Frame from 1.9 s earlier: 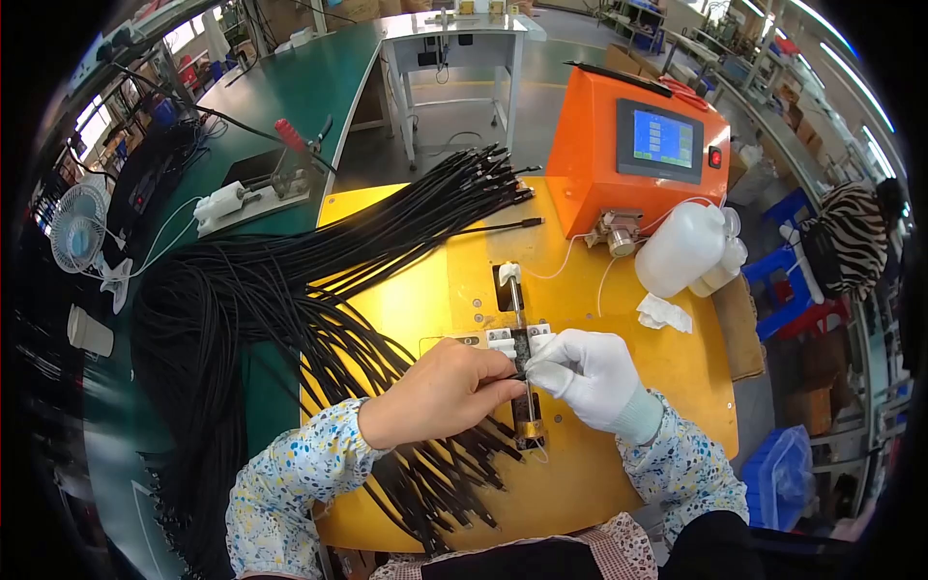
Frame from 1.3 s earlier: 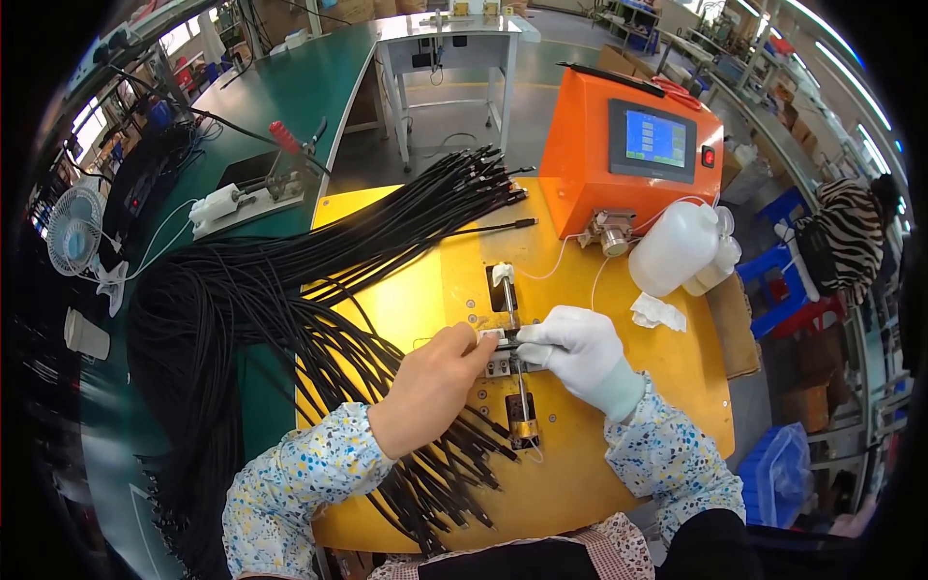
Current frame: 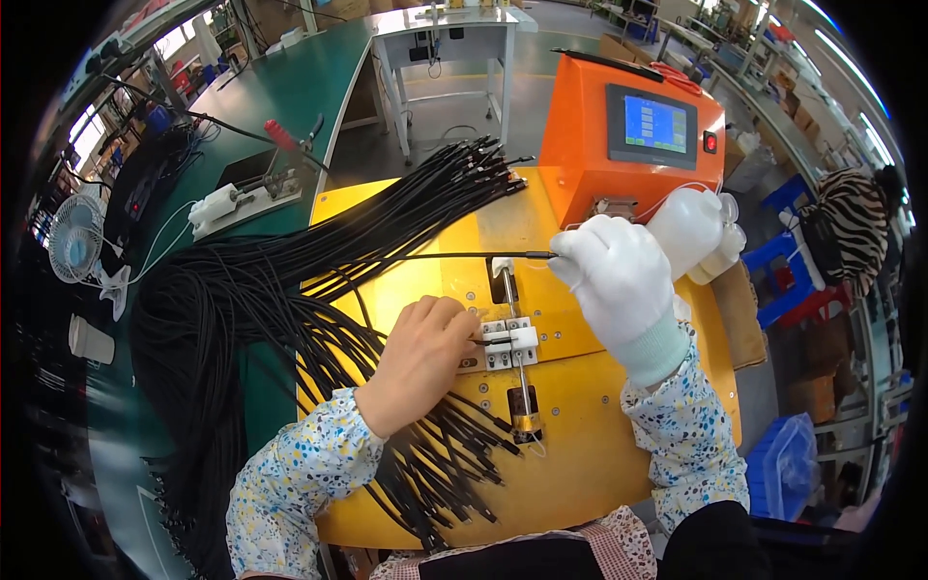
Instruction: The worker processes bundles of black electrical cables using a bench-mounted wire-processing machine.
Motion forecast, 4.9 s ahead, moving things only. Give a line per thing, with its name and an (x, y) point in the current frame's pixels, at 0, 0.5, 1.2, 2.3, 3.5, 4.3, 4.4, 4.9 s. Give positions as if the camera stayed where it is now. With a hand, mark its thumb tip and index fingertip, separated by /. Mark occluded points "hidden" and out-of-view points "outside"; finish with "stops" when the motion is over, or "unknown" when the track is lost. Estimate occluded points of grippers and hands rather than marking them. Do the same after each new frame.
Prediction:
black cable: (457, 255) (507, 348) (404, 332) (400, 299) hidden hidden hidden hidden
black cable: hidden hidden hidden (450, 240) (510, 341) hidden hidden hidden
black cable: hidden hidden hidden hidden hidden (448, 247) (431, 296) (507, 356)
left hand: (466, 349)/(473, 329) (496, 368)/(501, 334) (469, 366)/(492, 330) (461, 357)/(470, 337) (471, 366)/(498, 338) (445, 392)/(458, 377) (472, 378)/(485, 355) (492, 366)/(496, 358)
right hand: (568, 264)/(564, 249) (536, 348)/(534, 336) (525, 231)/(523, 226) (524, 228)/(524, 224) (506, 189)/(506, 190) (550, 254)/(546, 240) (540, 316)/(536, 304) (520, 365)/(518, 350)

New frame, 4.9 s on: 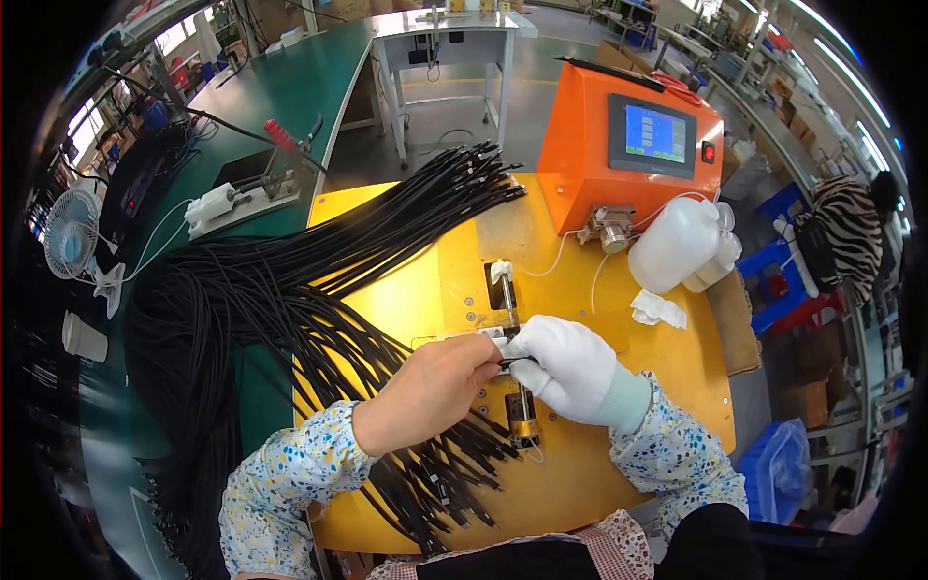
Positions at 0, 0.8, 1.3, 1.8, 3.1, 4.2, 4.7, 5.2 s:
black cable: hidden hidden (446, 211) (451, 260) (396, 316) hidden hidden hidden
black cable: hidden hidden (455, 227) (455, 227) (453, 228) (451, 263) (427, 281) (432, 283)
left hand: (491, 371)/(494, 363) (473, 370)/(496, 343) (470, 367)/(496, 339) (456, 372)/(473, 355) (472, 372)/(495, 343) (460, 381)/(466, 367) (465, 365)/(496, 341) (475, 369)/(498, 341)
right hand: (518, 370)/(516, 356) (499, 210)/(502, 208) (525, 181)/(513, 172) (578, 271)/(577, 265) (527, 214)/(529, 214) (583, 265)/(587, 259) (535, 337)/(536, 331) (496, 207)/(488, 200)

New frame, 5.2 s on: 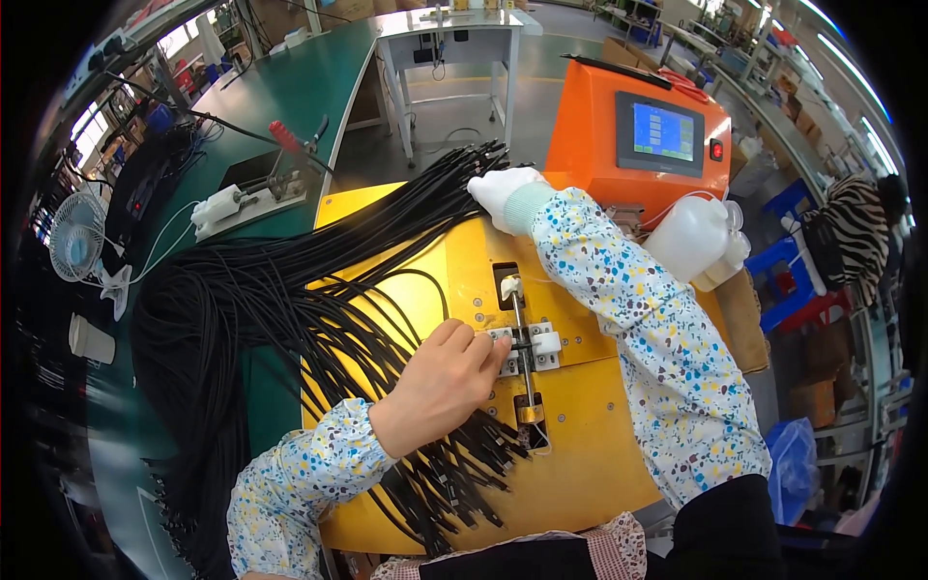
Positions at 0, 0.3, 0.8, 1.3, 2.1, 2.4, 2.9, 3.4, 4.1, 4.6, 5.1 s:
black cable: hidden (440, 212) (464, 229) (512, 337) (512, 346) (507, 346) hidden hidden hidden hidden hidden
black cable: hidden hidden hidden hidden hidden (441, 220) (448, 269) (408, 309) (413, 309) (417, 293) hidden
black cable: hidden hidden hidden hidden hidden hidden hidden hidden (451, 209) (452, 260) (508, 358)
left hand: (480, 370)/(503, 342) (472, 367)/(496, 339) (466, 355)/(479, 340) (481, 366)/(501, 346) (464, 405)/(497, 347) (472, 366)/(494, 344) (458, 382)/(492, 362) (476, 367)/(501, 341) (481, 366)/(506, 338) (469, 355)/(482, 340) (500, 376)/(506, 358)
right hand: (500, 207)/(492, 200) (506, 190)/(502, 183) (542, 223)/(547, 211) (531, 351)/(537, 340) (497, 221)/(487, 214) (508, 209)/(505, 206) (555, 254)/(556, 249) (538, 321)/(543, 319) (525, 202)/(519, 194) (548, 238)/(543, 232) (537, 356)/(536, 346)

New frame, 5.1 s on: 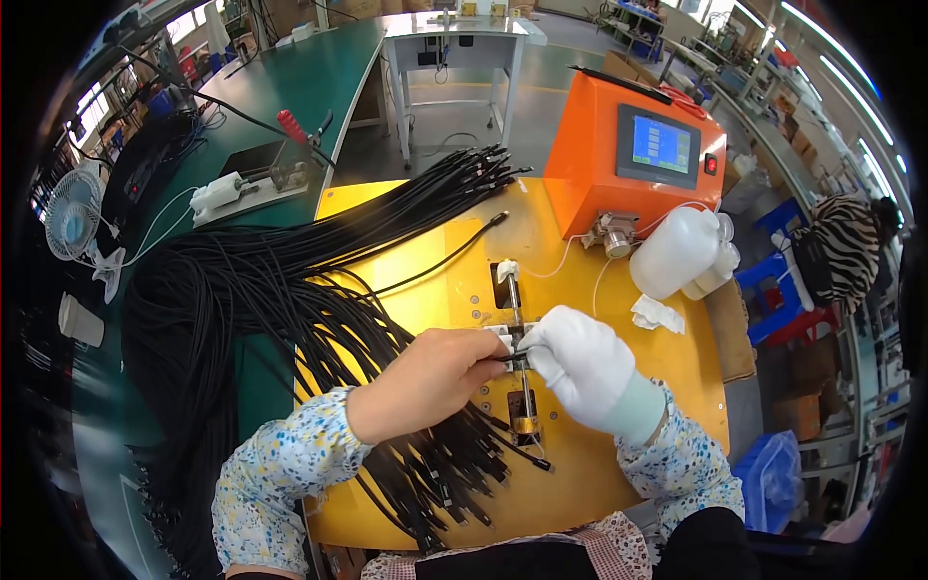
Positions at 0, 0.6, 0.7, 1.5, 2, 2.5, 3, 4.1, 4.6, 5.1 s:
black cable: (508, 357) (513, 335) (512, 337) (408, 315) (402, 285) hidden hidden hidden hidden hidden
black cable: (450, 257) (450, 257) (450, 257) (434, 240) (464, 279) (513, 365) (518, 339) (505, 347) (486, 346) hidden
black cable: hidden hidden hidden hidden hidden hidden hidden (409, 192) (472, 240) (397, 289)
left hand: (499, 374)/(506, 356) (482, 361)/(502, 336) (474, 368)/(499, 339) (476, 367)/(496, 337) (461, 365)/(475, 343) (500, 380)/(502, 367) (490, 364)/(509, 343) (470, 365)/(499, 339) (454, 397)/(457, 382) (500, 415)/(532, 338)
right hand: (536, 355)/(535, 345) (534, 345)/(534, 334) (535, 341)/(535, 334) (525, 207)/(518, 197) (559, 277)/(557, 265) (527, 370)/(531, 356) (538, 350)/(535, 339) (457, 180)/(450, 177) (571, 244)/(568, 237) (532, 371)/(523, 356)

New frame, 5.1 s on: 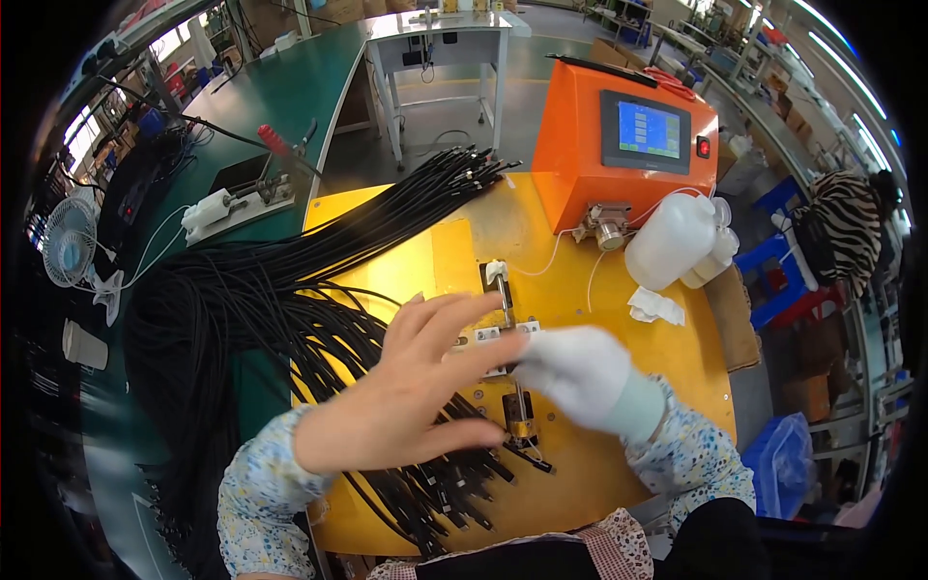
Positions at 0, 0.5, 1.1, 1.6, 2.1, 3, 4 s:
black cable: hidden hidden hidden hidden (409, 192) (398, 309) (390, 295)
left hand: (491, 421)/(520, 341) (497, 369)/(493, 361) (487, 363)/(499, 342) (470, 368)/(493, 336) (474, 369)/(496, 340) (469, 425)/(484, 407) (466, 371)/(490, 342)
right hand: (525, 373)/(515, 358) (527, 360)/(527, 353) (525, 346)/(524, 339) (488, 228)/(484, 210) (449, 186)/(450, 185) (539, 369)/(536, 348) (533, 283)/(536, 277)

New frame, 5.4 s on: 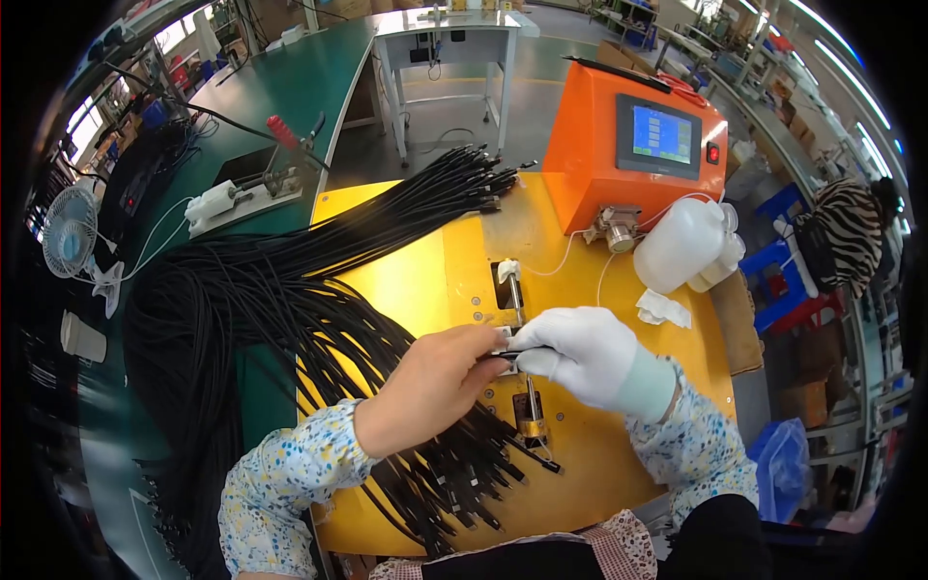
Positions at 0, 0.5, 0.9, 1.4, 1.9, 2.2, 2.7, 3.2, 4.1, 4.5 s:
black cable: hidden hidden hidden hidden hidden (426, 189) (514, 339) (515, 349) (515, 348) (518, 339)
left hand: (502, 372)/(505, 344) (510, 369)/(507, 364) (473, 370)/(500, 338) (477, 370)/(502, 338) (471, 352)/(482, 325) (472, 373)/(477, 360) (500, 358)/(503, 332) (499, 360)/(492, 354) (503, 358)/(496, 359) (473, 366)/(502, 342)
right hand: (530, 366)/(524, 351) (539, 354)/(539, 353) (537, 338)/(539, 332) (460, 205)/(458, 200) (454, 212)/(452, 205) (464, 183)/(464, 176) (524, 354)/(514, 335) (539, 345)/(537, 346) (530, 343)/(530, 348) (538, 341)/(540, 332)

